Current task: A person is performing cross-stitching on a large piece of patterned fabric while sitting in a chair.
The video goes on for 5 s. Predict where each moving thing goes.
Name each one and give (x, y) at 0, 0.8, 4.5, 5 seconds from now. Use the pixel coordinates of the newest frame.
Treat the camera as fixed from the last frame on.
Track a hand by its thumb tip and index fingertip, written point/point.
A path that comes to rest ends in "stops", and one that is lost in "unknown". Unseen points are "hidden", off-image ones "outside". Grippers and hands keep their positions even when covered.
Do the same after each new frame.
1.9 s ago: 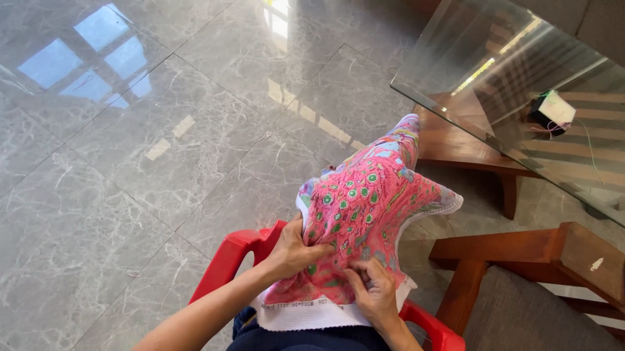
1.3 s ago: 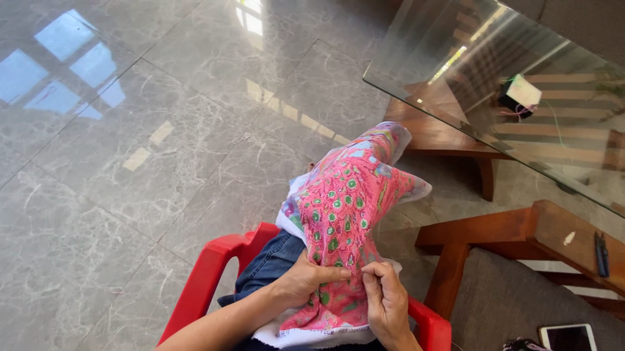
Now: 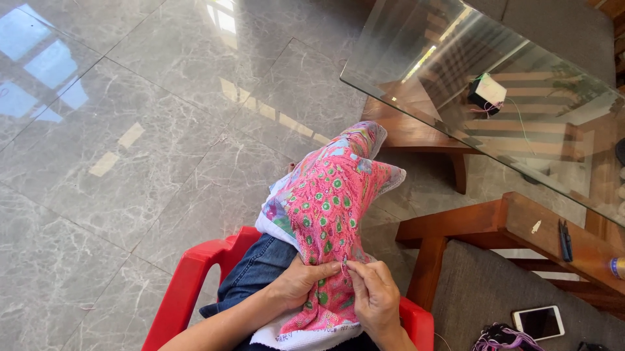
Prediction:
pink patterned cross-stitch fabric: (327, 220) (328, 221) (339, 229) (337, 228)
left hand: (340, 267)/(342, 247) (340, 268)/(341, 245) (354, 276)/(352, 254) (354, 268)/(357, 253)

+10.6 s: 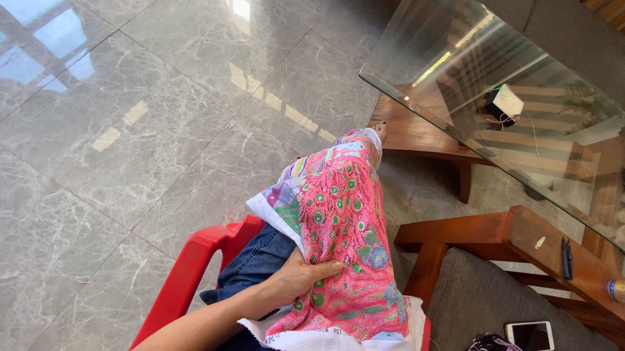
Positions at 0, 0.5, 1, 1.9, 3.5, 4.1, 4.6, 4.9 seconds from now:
pink patterned cross-stitch fabric: (342, 232) (340, 228) (343, 195) (317, 149) (341, 218) (328, 213) stops
needle with pink thread: hidden hidden hidden hidden (463, 271) (347, 237) (343, 237) (342, 240)
left hand: (341, 263)/(330, 234) (348, 268)/(342, 235) (366, 232)/(362, 207) (361, 179)/(358, 165) (339, 238)/(334, 219) (334, 242)/(334, 228) stops

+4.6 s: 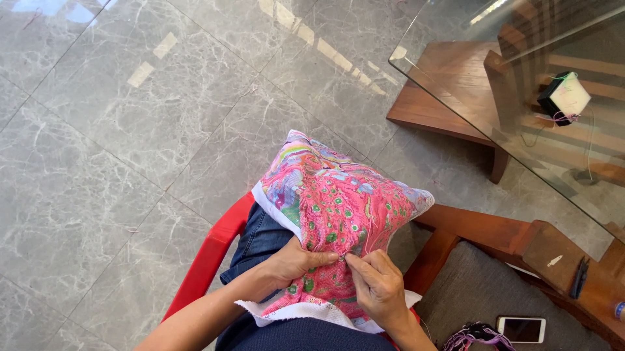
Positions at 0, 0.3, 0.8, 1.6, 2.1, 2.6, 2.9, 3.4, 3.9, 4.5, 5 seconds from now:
pink patterned cross-stitch fabric: (338, 222) (339, 222) (340, 222) (342, 226) (343, 232) (343, 229) (345, 235) (336, 228) stops
needle with pink thread: (346, 255) (344, 256) (346, 259) (353, 261) (361, 274) (356, 270) (353, 268) (349, 264) stops
left hand: (337, 258)/(342, 236) (338, 257)/(343, 236) (340, 261)/(346, 240) (345, 270)/(350, 241) (348, 273)/(351, 247) (345, 247)/(340, 230) (349, 257)/(345, 237) (336, 268)/(339, 246) (337, 265)/(341, 242) (339, 263)/(342, 238) (340, 265)/(348, 241)
right hand: (352, 263)/(347, 254) (352, 262)/(348, 255) (349, 263)/(348, 262) (358, 261)/(356, 267) (392, 299)/(376, 294) unknown

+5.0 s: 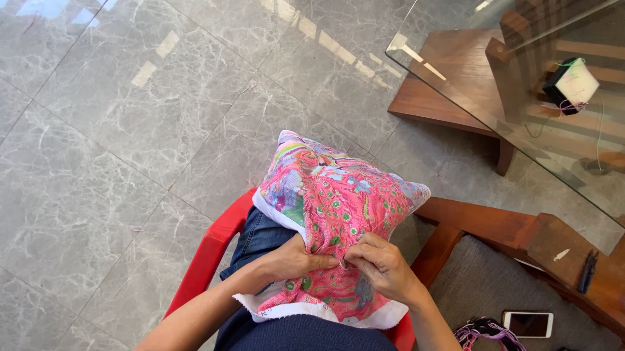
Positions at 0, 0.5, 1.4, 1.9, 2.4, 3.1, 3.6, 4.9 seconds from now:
needle with pink thread: (344, 261) (344, 262) (382, 289) (421, 309) (473, 336) (349, 258) (348, 258) (345, 272)
left hand: (339, 261)/(347, 237) (340, 261)/(344, 229) (345, 277)/(348, 241) (341, 243)/(338, 227) (346, 260)/(347, 236) (340, 261)/(343, 236) (339, 260)/(340, 235) (344, 268)/(345, 242)
right hand: (350, 258)/(345, 259) (347, 256)/(346, 261) (399, 296)/(397, 296) unknown

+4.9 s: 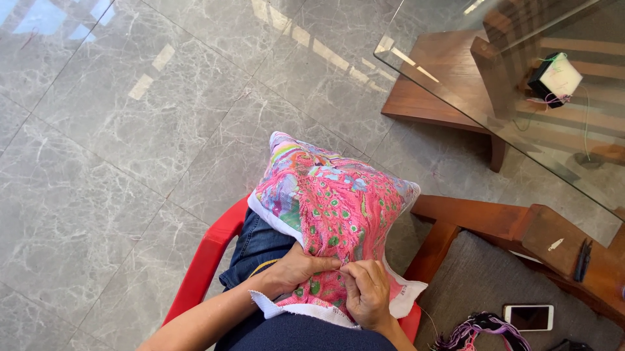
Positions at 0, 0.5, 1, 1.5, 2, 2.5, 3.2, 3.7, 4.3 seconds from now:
pink patterned cross-stitch fabric: (335, 222) (334, 222) (335, 222) (334, 222) (334, 222) (336, 223) (330, 251) (338, 249) (328, 253)
needle with pink thread: (342, 268) (348, 260) (347, 258) (347, 258) (347, 259) (347, 258) (334, 301) (331, 319) (336, 307)
left hand: (340, 264)/(341, 240) (340, 263)/(340, 237) (340, 263)/(338, 233) (339, 263)/(339, 234) (341, 262)/(339, 234) (343, 260)/(339, 237) (326, 301)/(333, 272) (321, 323)/(336, 292) (323, 317)/(335, 286)
right hand: (344, 273)/(344, 268) (356, 268)/(354, 258) (354, 265)/(351, 256) (354, 266)/(349, 256) (354, 264)/(351, 257) (353, 262)/(351, 255) (338, 305)/(336, 299) (336, 322)/(334, 321) (338, 310)/(343, 305)

